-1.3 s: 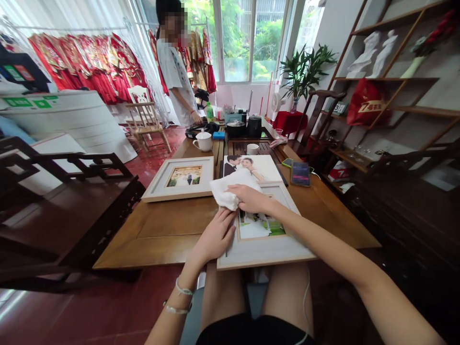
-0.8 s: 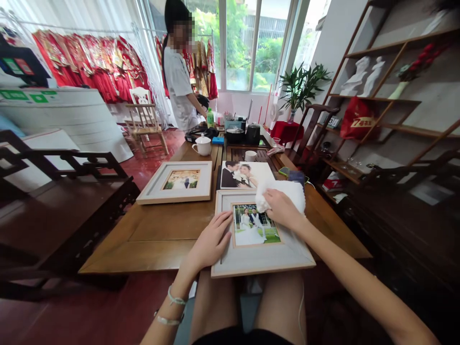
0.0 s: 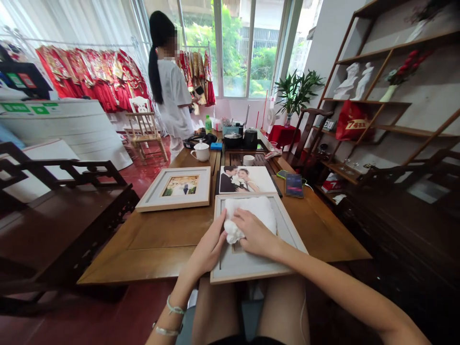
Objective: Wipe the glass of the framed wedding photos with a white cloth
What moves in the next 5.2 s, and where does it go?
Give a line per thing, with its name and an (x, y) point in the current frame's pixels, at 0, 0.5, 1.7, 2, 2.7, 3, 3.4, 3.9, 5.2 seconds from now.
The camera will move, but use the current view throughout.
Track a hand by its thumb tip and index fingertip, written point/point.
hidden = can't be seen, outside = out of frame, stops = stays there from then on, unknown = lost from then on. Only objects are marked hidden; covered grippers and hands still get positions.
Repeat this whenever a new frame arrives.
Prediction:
white cloth: (249, 218) (275, 216) (264, 204) (261, 254) (273, 202) (269, 262) (272, 204) (294, 267) (255, 264)
left hand: (227, 231)/(227, 211) (231, 233)/(236, 220) stops
right hand: (243, 237)/(231, 227) (279, 231)/(262, 224) (256, 219)/(245, 199) (273, 285)/(237, 255) (285, 221)/(270, 209) (291, 289)/(259, 265) (276, 224)/(260, 207) (319, 289)/(283, 270) (257, 301)/(237, 278)

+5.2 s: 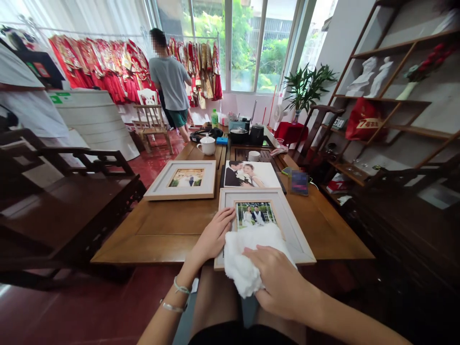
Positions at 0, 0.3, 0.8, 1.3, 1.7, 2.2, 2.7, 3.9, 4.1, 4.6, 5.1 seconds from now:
white cloth: (257, 255) (287, 239) (258, 204) (288, 200) (273, 208) (271, 211) (271, 253) (271, 257) (298, 226) (284, 194) (293, 247)
right hand: (258, 289)/(239, 267) (281, 252)/(273, 248) (249, 205)/(245, 203) (284, 210)/(273, 204) (264, 221)/(253, 207) (262, 228)/(253, 212) (286, 277)/(260, 267) (298, 282)/(261, 266) (312, 248)/(282, 232) (281, 210)/(267, 193) (292, 260)/(269, 235)

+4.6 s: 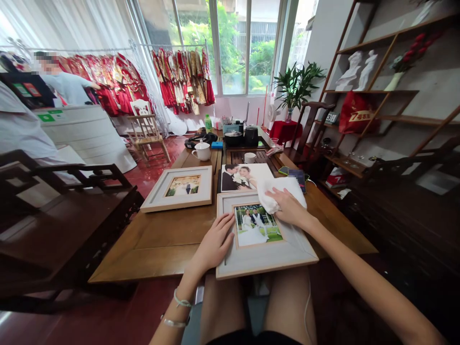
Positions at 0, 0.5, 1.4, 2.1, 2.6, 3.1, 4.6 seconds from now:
white cloth: (282, 195) (294, 249) (280, 261) (268, 212) (270, 222) (262, 239) (273, 208)
right hand: (280, 211)/(265, 195) (294, 262)/(269, 238) (301, 288)/(276, 266) (275, 231)/(260, 220) (270, 241)/(261, 233) (272, 262)/(243, 244) (261, 211)/(255, 209)

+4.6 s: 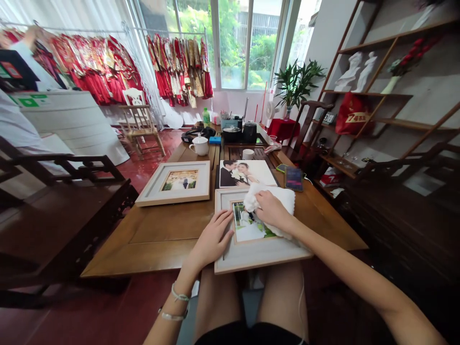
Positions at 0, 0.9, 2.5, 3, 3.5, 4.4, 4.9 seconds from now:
white cloth: (271, 204) (282, 203) (276, 194) hidden hidden (269, 226) (259, 237)
right hand: (259, 207)/(254, 205) (277, 221)/(271, 217) (271, 210)/(259, 193) unknown

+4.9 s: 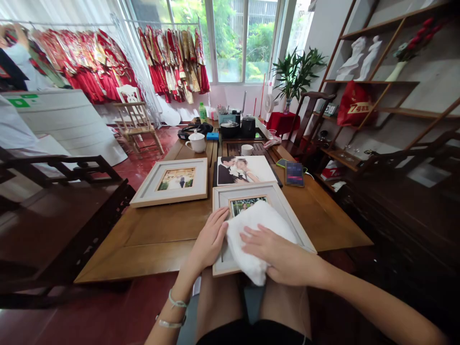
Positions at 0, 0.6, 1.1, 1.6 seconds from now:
white cloth: (259, 238) (274, 192) (251, 241) (278, 208)
left hand: (227, 223)/(233, 212) (229, 228)/(233, 211) (210, 220)/(205, 204) (218, 219)/(210, 206)
right hand: (270, 261)/(242, 250) (270, 207)/(257, 195) (275, 257)/(240, 258) (282, 230)/(260, 215)

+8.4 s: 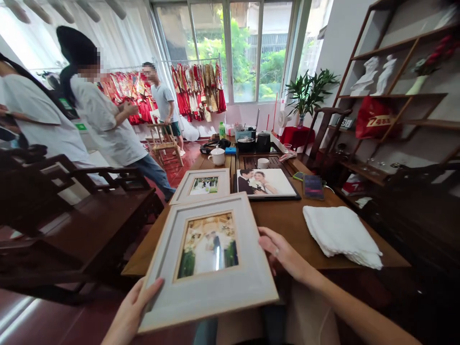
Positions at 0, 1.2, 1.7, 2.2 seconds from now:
white cloth: (341, 234) (341, 234) (334, 219) (334, 241)
framed wedding photo with golden arch: (209, 247) (272, 242) (278, 245) (279, 243)
left hand: (165, 278)/(162, 280) (239, 256)/(231, 264) (244, 242)/(241, 226) (242, 242)/(247, 237)
right hand: (257, 237)/(250, 233) (335, 262)/(329, 232) (349, 238)/(339, 221) (337, 235)/(318, 222)

